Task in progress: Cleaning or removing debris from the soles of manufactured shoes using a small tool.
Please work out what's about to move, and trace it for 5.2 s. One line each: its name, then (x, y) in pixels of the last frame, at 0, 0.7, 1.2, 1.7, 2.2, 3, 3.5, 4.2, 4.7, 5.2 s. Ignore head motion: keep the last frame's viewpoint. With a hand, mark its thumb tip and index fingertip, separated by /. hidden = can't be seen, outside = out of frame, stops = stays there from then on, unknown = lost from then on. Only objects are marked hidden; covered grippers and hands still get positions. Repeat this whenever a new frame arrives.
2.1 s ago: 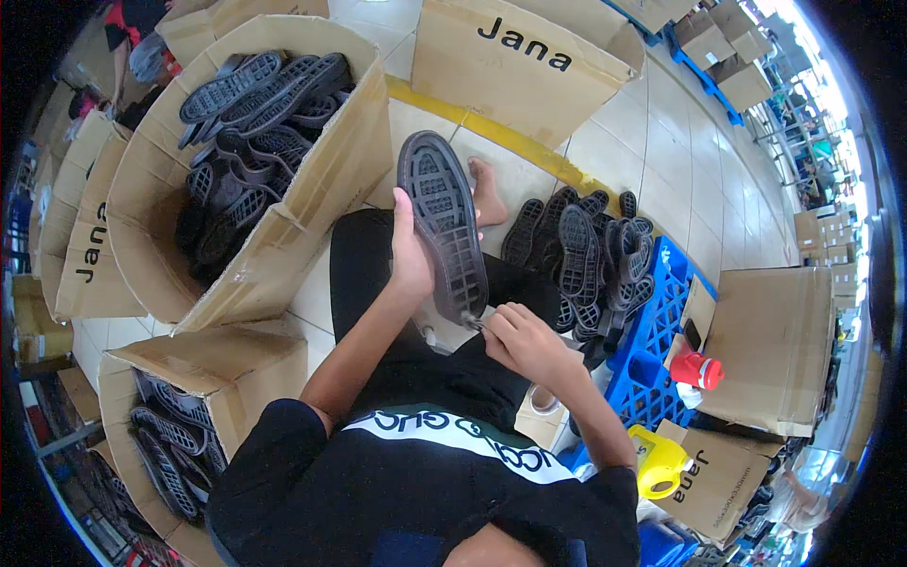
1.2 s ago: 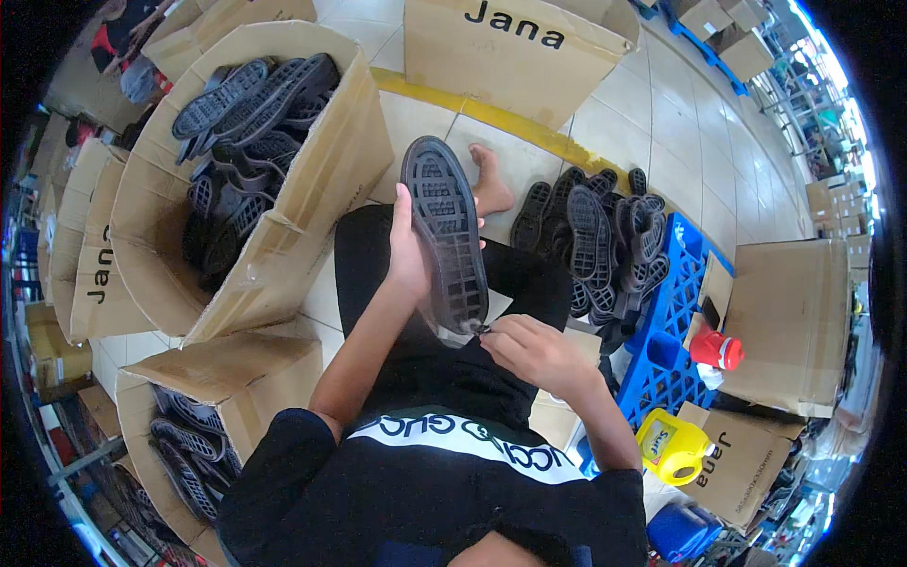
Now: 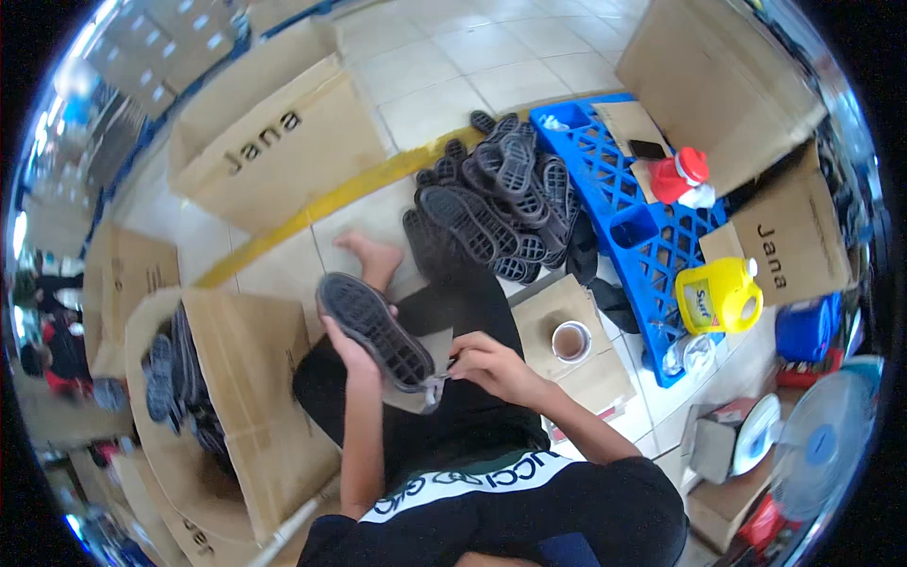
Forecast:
black rubber shoe sole: (374, 332) (475, 211) stops
black rubber shoe sole: hidden hidden hidden hidden (227, 491) (319, 434) (368, 405) (372, 357) (376, 358) (342, 348)
small metal clip tool with swab: (441, 376) (588, 353) (589, 341) (581, 343) (573, 346) (582, 345) (591, 352) (352, 301) (339, 308) (350, 374)
left hand: (323, 311)/(362, 286) (444, 241)/(459, 244) (302, 394)/(308, 373) (223, 438)/(217, 444) (227, 484)/(235, 482) (246, 402)/(239, 373) (331, 382)/(375, 378) (332, 360)/(396, 344) (341, 362)/(397, 344) (302, 351)/(351, 325)
right hand: (465, 374)/(460, 368) (599, 359)/(594, 358) (589, 353)/(583, 345) (577, 312)/(574, 312) (591, 349)/(587, 345) (585, 345)/(587, 346) (599, 352)/(601, 356) (372, 298)/(369, 309) (353, 300)/(353, 312) (360, 369)/(360, 363)

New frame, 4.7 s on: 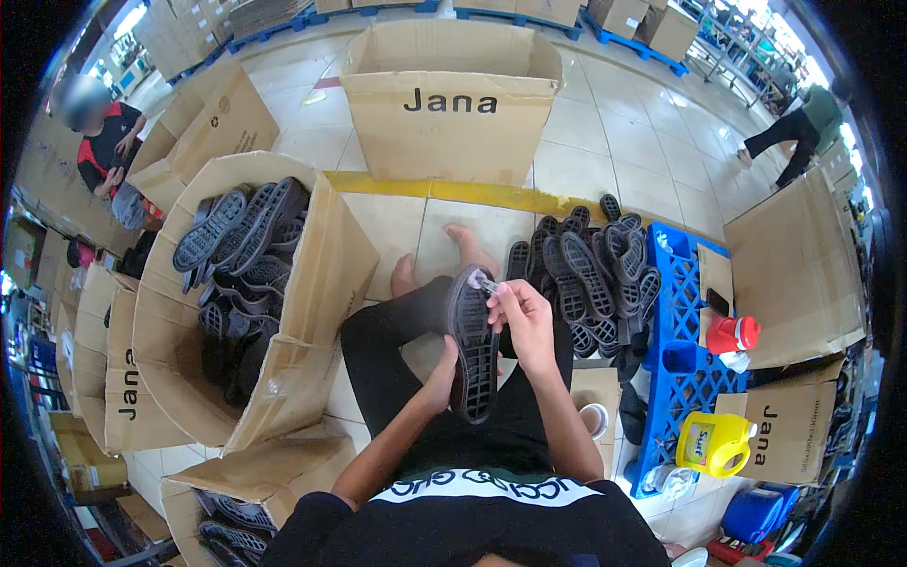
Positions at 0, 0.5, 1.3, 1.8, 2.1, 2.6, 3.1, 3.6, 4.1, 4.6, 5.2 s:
black rubber shoe sole: (473, 344) (452, 320) (465, 332) (462, 334) (450, 328) (418, 306) (419, 315) (413, 312) (423, 306) (446, 311) (500, 307)
small metal clip tool with swab: (486, 285) (462, 345) (471, 261) (468, 253) (471, 290) (473, 371) (460, 320) (449, 366) (444, 349) (467, 310) (553, 357)
left hand: (442, 331)/(495, 343) (417, 301)/(471, 305) (430, 312)/(491, 322) (429, 312)/(489, 324) (418, 307)/(478, 314) (381, 297)/(448, 290) (373, 300)/(449, 288) (365, 297)/(443, 285) (378, 297)/(453, 287) (391, 296)/(459, 281) (467, 280)/(507, 295)
right hand: (505, 286)/(494, 296) (476, 346)/(478, 341) (493, 278)/(491, 265) (483, 278)/(478, 260) (483, 310)/(481, 296) (493, 384)/(491, 374) (476, 343)/(482, 326) (483, 396)/(458, 375) (477, 384)/(456, 362) (495, 348)/(481, 328) (560, 372)/(561, 366)

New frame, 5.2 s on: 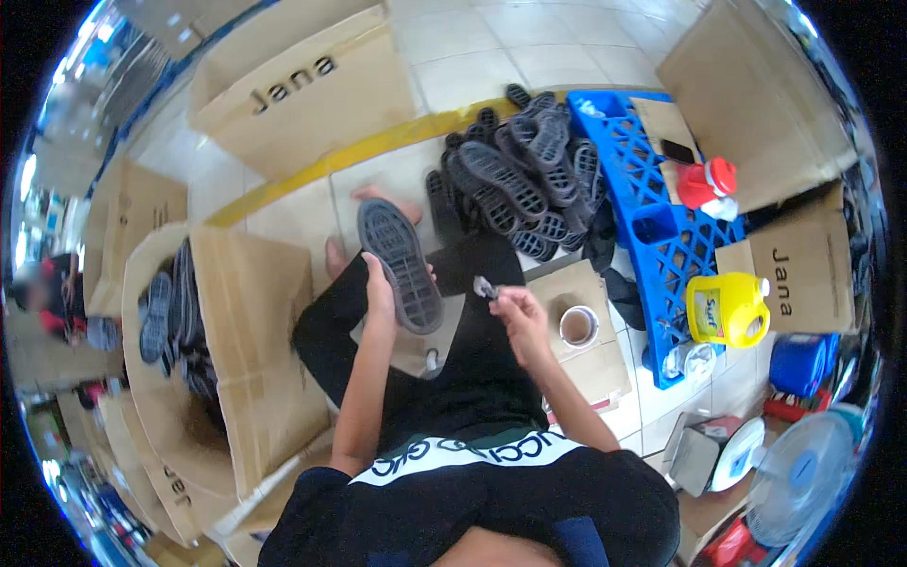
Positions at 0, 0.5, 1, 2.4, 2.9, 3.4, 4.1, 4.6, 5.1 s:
black rubber shoe sole: (400, 265) (494, 153) stops
black rubber shoe sole: (154, 316) (154, 316) (154, 316) (112, 288) (369, 347) (407, 339) (375, 319) (391, 323) (378, 318)
small metal clip tool with swab: (486, 289) (507, 303) (527, 293) (540, 297) (588, 333) (587, 332) (594, 335) (585, 337) (584, 336)
left hand: (365, 250)/(416, 244) (483, 167)/(500, 178) (302, 371)/(309, 348) (98, 300)/(96, 294) (338, 308)/(344, 309) (393, 319)/(425, 320) (353, 308)/(392, 308) (365, 314)/(407, 313) (352, 312)/(390, 303)
right hand: (501, 302)/(500, 295) (523, 310)/(519, 304) (541, 307)/(532, 301) (554, 309)/(548, 300) (592, 330)/(594, 332) (592, 334)/(593, 335) (603, 337)/(599, 336) (592, 338)/(590, 338) (588, 336)/(588, 338)

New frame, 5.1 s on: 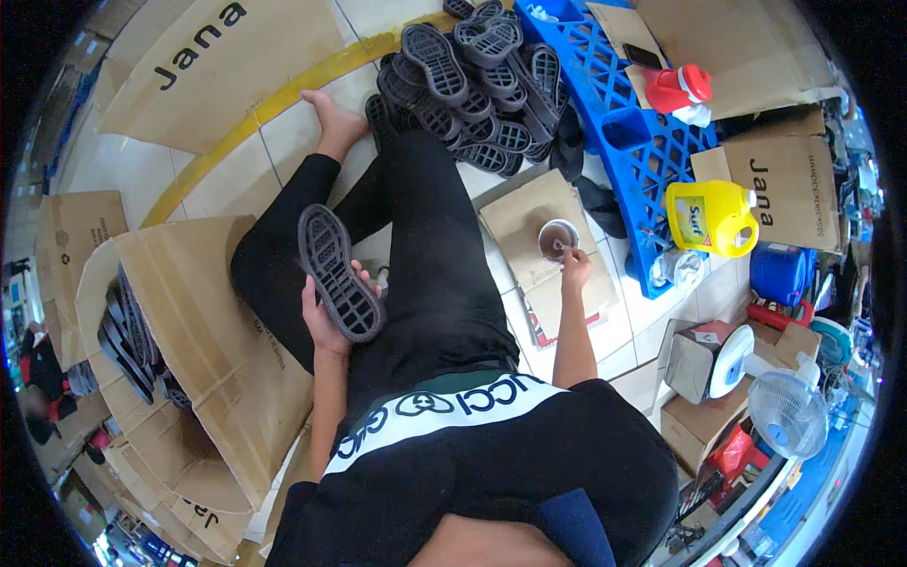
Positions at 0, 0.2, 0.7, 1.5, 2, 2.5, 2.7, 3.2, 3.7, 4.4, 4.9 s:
black rubber shoe sole: (339, 272) (339, 272) (335, 242) (324, 219) (314, 234) (273, 226) (279, 223) (288, 212) (259, 192) (260, 268) (271, 266)
small metal clip tool with swab: (563, 248) (570, 249) (558, 207) (304, 136) (281, 247) (329, 314) (334, 291) (392, 96) (421, 59) (265, 138) (259, 113)
left hand: (308, 275)/(348, 253) (309, 277)/(346, 256) (295, 249)/(352, 232) (286, 239)/(348, 205) (266, 248)/(328, 221) (232, 243)/(291, 206) (234, 237)/(293, 196) (229, 233)/(307, 182) (195, 223)/(285, 150) (213, 318)/(290, 238) (221, 301)/(299, 243)
right hand: (567, 247)/(566, 250) (575, 248)/(575, 249) (569, 210)/(561, 207) (331, 129)/(318, 137) (292, 236)/(296, 226) (344, 313)/(343, 301) (360, 289)/(358, 278) (425, 102)/(412, 99) (458, 75)/(436, 73) (305, 143)/(289, 125) (305, 127)/(292, 106)

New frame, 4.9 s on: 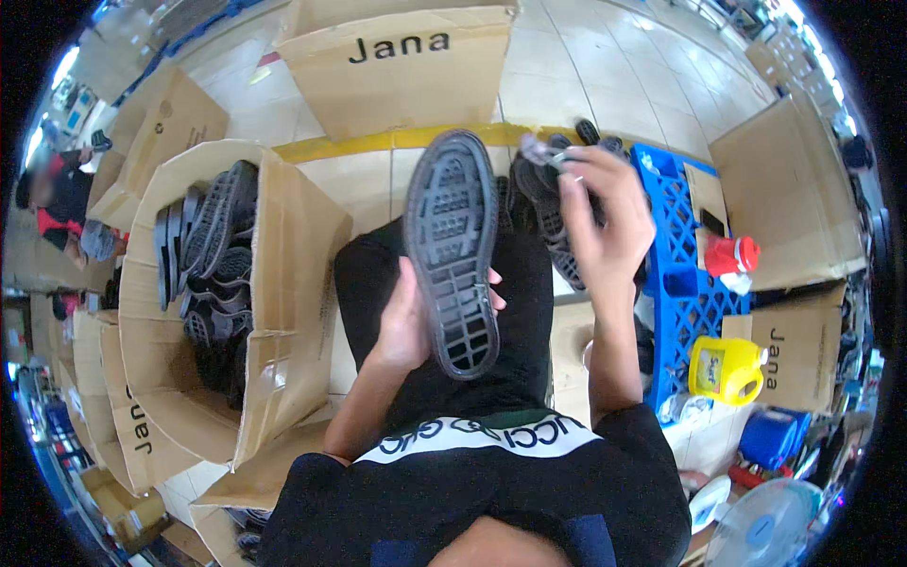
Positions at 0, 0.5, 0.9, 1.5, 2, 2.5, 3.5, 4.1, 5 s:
black rubber shoe sole: (453, 254) (453, 283) (484, 284) (473, 287) (468, 279) (459, 262) (420, 242) (405, 226) (437, 229)
small metal clip tool with swab: (546, 153) (640, 344) (612, 364) (615, 382) (627, 371) (522, 191) (444, 237) (439, 299) (474, 303)
left hand: (393, 254)/(480, 251) (406, 273)/(462, 274) (444, 269)/(493, 277) (434, 273)/(484, 282) (427, 267)/(478, 276) (417, 251)/(475, 254) (385, 236)/(441, 235) (366, 223)/(424, 215) (396, 220)/(454, 217)
right hand: (567, 182)/(573, 167) (649, 347)/(645, 348) (618, 368)/(619, 369) (620, 383)/(617, 385) (630, 381)/(626, 379) (542, 211)/(543, 200) (467, 255)/(467, 243) (462, 306)/(463, 294) (503, 323)/(490, 307)

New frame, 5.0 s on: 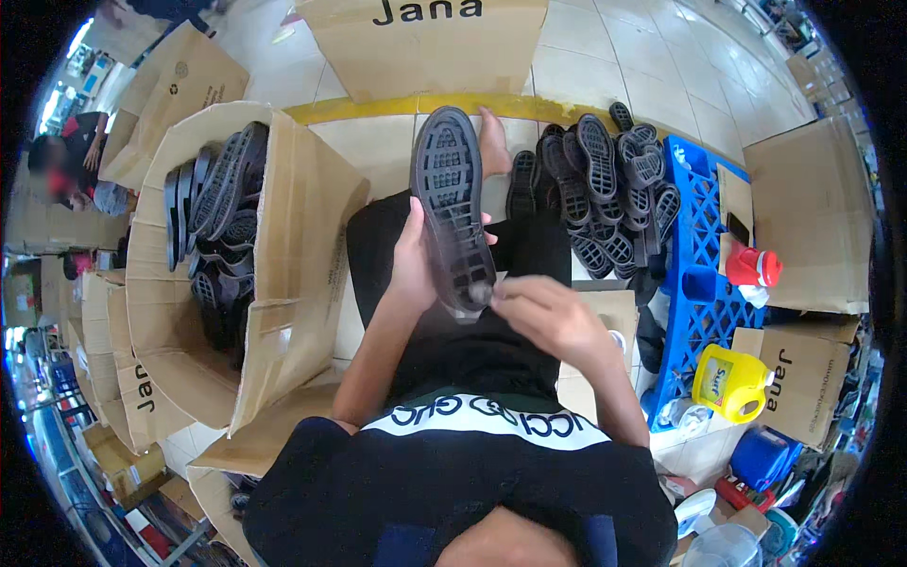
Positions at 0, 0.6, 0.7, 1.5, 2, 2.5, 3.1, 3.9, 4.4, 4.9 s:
black rubber shoe sole: (452, 210) (487, 220) (497, 219) (603, 158) stops
black rubber shoe sole: hidden hidden hidden hidden hidden hidden hidden hidden (244, 232) (116, 210)
small metal clip tool with swab: (485, 293) (524, 303) (543, 291) (621, 373) (570, 361) (548, 364) (600, 359) (628, 320) (633, 322) (613, 331)
left hand: (409, 197)/(472, 198) (458, 194)/(506, 210) (473, 192)/(512, 212) (581, 144)/(585, 162) (461, 236)/(465, 243) (486, 311)/(487, 298) (493, 316)/(480, 316) (464, 240)/(473, 229) (216, 226)/(220, 230) (60, 199)/(62, 194)
right hand: (513, 317)/(501, 299) (540, 326)/(540, 314) (556, 312)/(558, 304) (622, 385)/(621, 381) (570, 363)/(568, 361) (551, 374)/(547, 374) (606, 369)/(601, 369) (637, 323)/(630, 316) (628, 312)/(630, 304) (618, 330)/(614, 329)

